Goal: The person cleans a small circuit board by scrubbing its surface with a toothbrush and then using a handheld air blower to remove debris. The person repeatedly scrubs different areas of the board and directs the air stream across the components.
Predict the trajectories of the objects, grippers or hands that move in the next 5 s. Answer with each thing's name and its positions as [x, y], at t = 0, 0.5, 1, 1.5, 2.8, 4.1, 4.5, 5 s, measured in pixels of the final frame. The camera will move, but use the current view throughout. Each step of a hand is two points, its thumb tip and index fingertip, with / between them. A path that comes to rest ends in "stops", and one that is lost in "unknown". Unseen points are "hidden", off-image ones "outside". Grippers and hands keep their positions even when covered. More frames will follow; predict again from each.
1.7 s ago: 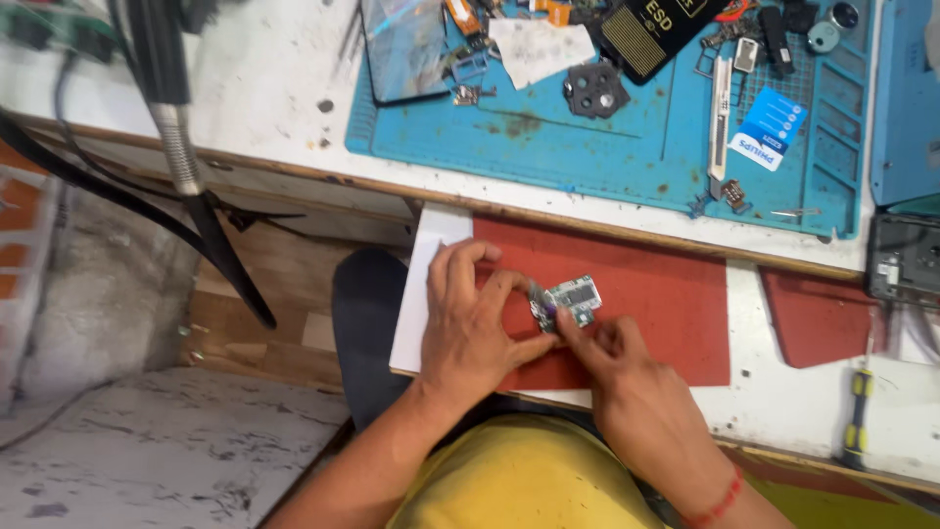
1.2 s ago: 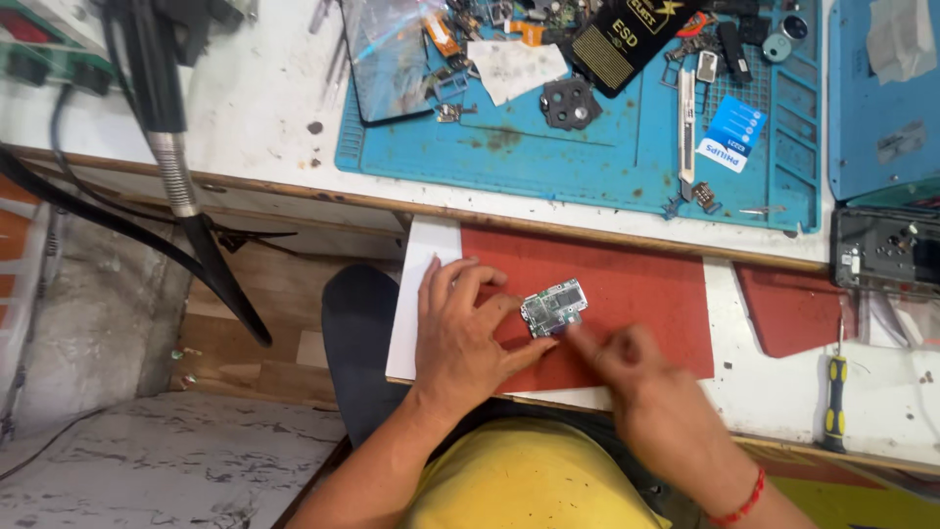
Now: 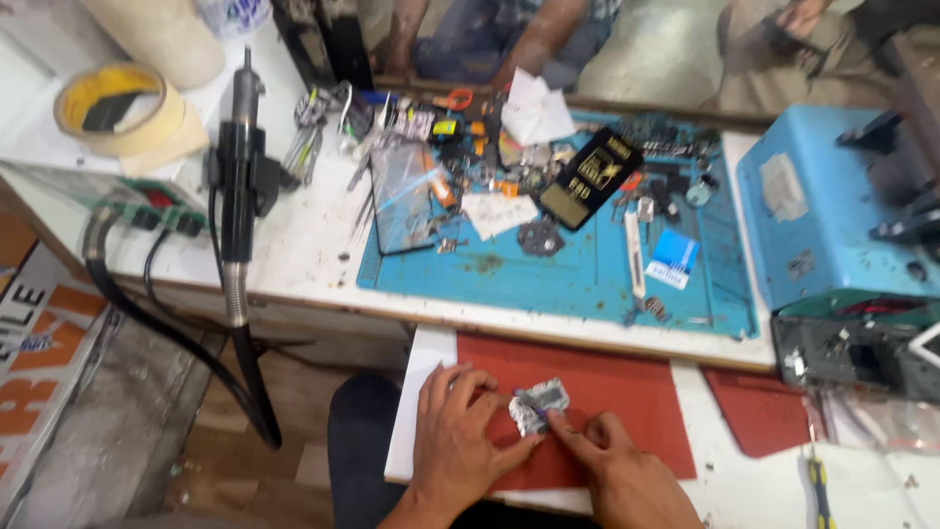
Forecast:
purple toothbrush: [545, 414] [536, 424] [562, 421] [572, 396] [568, 386] [551, 409] [533, 426] [546, 406]
right hand: [603, 461]/[556, 399] [600, 466]/[556, 406] [619, 478]/[576, 404] [611, 468]/[576, 399] [610, 468]/[565, 403] [606, 461]/[568, 396] [596, 468]/[554, 411] [597, 453]/[559, 395]

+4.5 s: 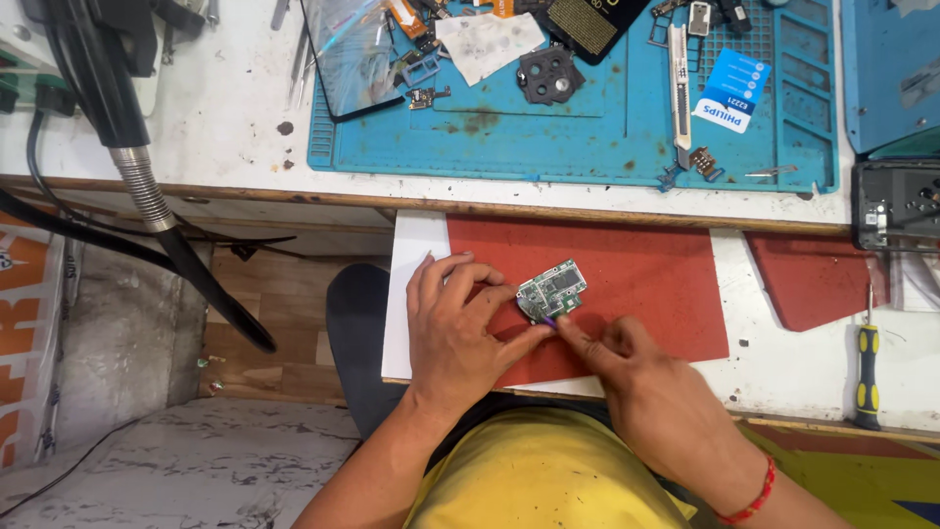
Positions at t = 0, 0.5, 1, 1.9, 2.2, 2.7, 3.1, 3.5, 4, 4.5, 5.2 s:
purple toothbrush: [551, 322] [566, 299] [587, 281] [564, 335] [592, 299] [567, 300] [559, 287] [572, 297] [562, 319] [583, 287] [579, 288]
right hand: [623, 364]/[575, 305] [625, 348]/[581, 287] [638, 356]/[594, 292] [629, 386]/[576, 318] [653, 357]/[610, 292] [626, 359]/[581, 295] [625, 353]/[573, 293] [630, 357]/[580, 294] [633, 373]/[576, 301] [641, 351]/[591, 286] [633, 359]/[583, 294]

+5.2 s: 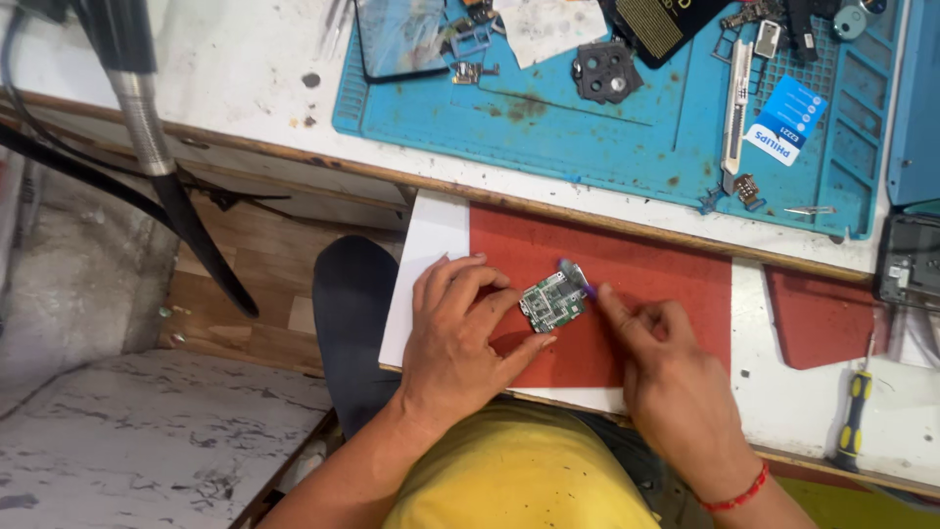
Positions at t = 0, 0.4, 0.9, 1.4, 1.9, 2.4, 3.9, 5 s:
purple toothbrush: [589, 289] [556, 325] [579, 291] [550, 279] [598, 278] [574, 289] [587, 268] [581, 278]
right hand: [632, 367]/[594, 297] [627, 374]/[581, 308] [634, 350]/[593, 283] [617, 358]/[573, 289] [640, 353]/[602, 288] [633, 365]/[579, 297] [635, 348]/[588, 282] [631, 345]/[589, 278]

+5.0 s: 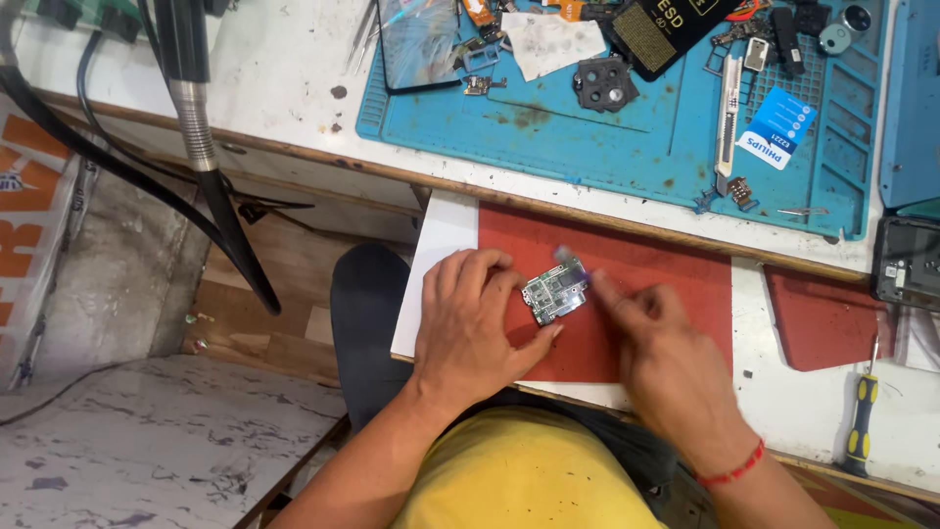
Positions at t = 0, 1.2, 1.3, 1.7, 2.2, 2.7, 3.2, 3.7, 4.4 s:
small green circuit board: [555, 291] [553, 308] [554, 302] [553, 306] [552, 320] [550, 311] [578, 289] stops
purple toothbrush: [586, 275] [596, 328] [583, 296] [566, 296] [588, 319] [556, 310] [627, 300] [637, 296] [571, 328]
left hand: [550, 325]/[520, 281] [524, 328]/[527, 280] [527, 330]/[537, 281] [527, 330]/[534, 263] [522, 329]/[526, 273] [559, 358]/[524, 288] [539, 351]/[553, 283] [585, 337]/[538, 272] [545, 344]/[564, 374]
right hand: [635, 340]/[593, 274] [675, 362]/[603, 315] [660, 340]/[590, 298] [653, 333]/[582, 290] [653, 343]/[588, 297] [626, 370]/[577, 312] [656, 347]/[633, 295] [650, 343]/[643, 301] [610, 312]/[594, 290]

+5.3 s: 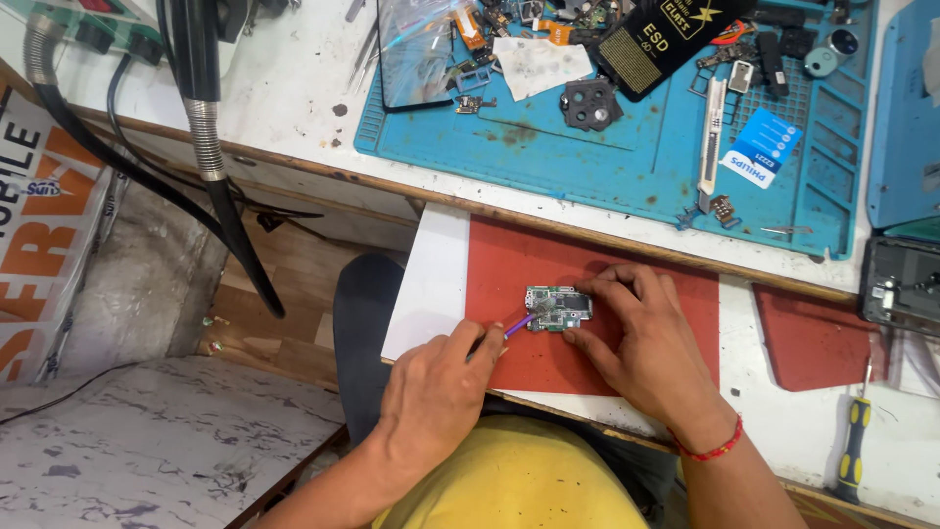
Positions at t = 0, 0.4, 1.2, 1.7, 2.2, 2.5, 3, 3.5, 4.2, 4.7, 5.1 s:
purple toothbrush: [511, 331] [520, 321] [532, 360] [540, 345] [539, 325] [538, 316] [534, 335] [542, 339] [527, 328] [531, 342] [525, 345]
left hand: [494, 351]/[496, 325] [512, 351]/[510, 332] [507, 387]/[516, 352] [508, 379]/[518, 344] [509, 368]/[521, 332] [499, 372]/[509, 333] [503, 366]/[514, 331] [506, 373]/[520, 334] [502, 352]/[506, 332] [495, 365]/[506, 342] [492, 368]/[501, 346]
right hand: [573, 335]/[585, 284] [573, 336]/[579, 285] [590, 320]/[578, 293] [582, 337]/[579, 283] [577, 334]/[597, 276] [572, 334]/[599, 272] [574, 338]/[595, 281] [573, 336]/[599, 277] [573, 339]/[591, 280] [574, 333]/[580, 281] [577, 342]/[571, 285]

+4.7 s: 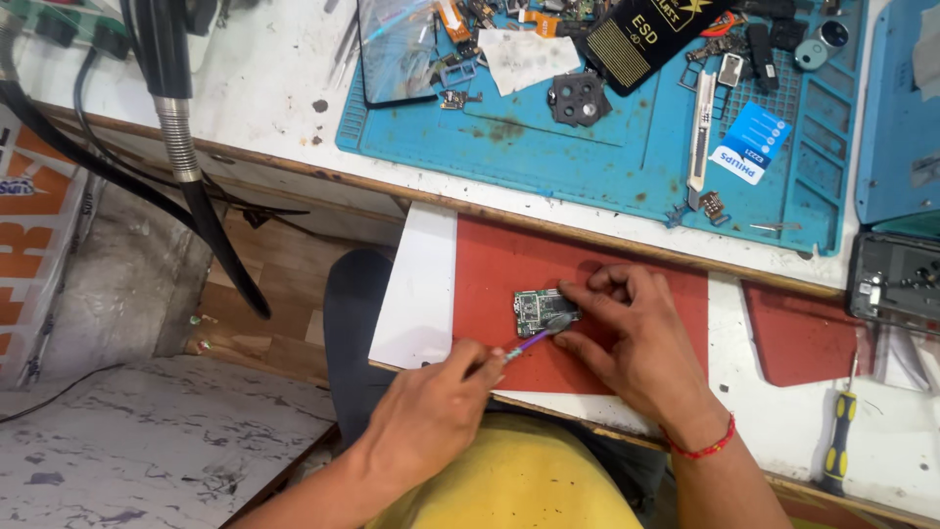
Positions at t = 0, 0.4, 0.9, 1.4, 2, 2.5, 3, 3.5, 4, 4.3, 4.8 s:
purple toothbrush: [520, 350] [515, 352] [514, 354] [512, 355] [512, 353] [509, 346] [483, 330] [492, 342] [496, 342] [486, 331] [483, 324]
left hand: [484, 374]/[494, 350] [481, 378]/[489, 354] [491, 376]/[487, 356] [480, 377]/[477, 359] [474, 370]/[483, 345] [481, 363]/[486, 346] [472, 364]/[470, 348] [471, 374]/[479, 353] [468, 361]/[472, 343] stops
right hand: [564, 339]/[568, 286] [566, 348]/[560, 291] [569, 347]/[561, 295] [565, 339]/[557, 287] [567, 333]/[556, 279] [574, 333]/[557, 282] [581, 324]/[554, 285] [572, 321]/[558, 280] [558, 337]/[550, 280] stops

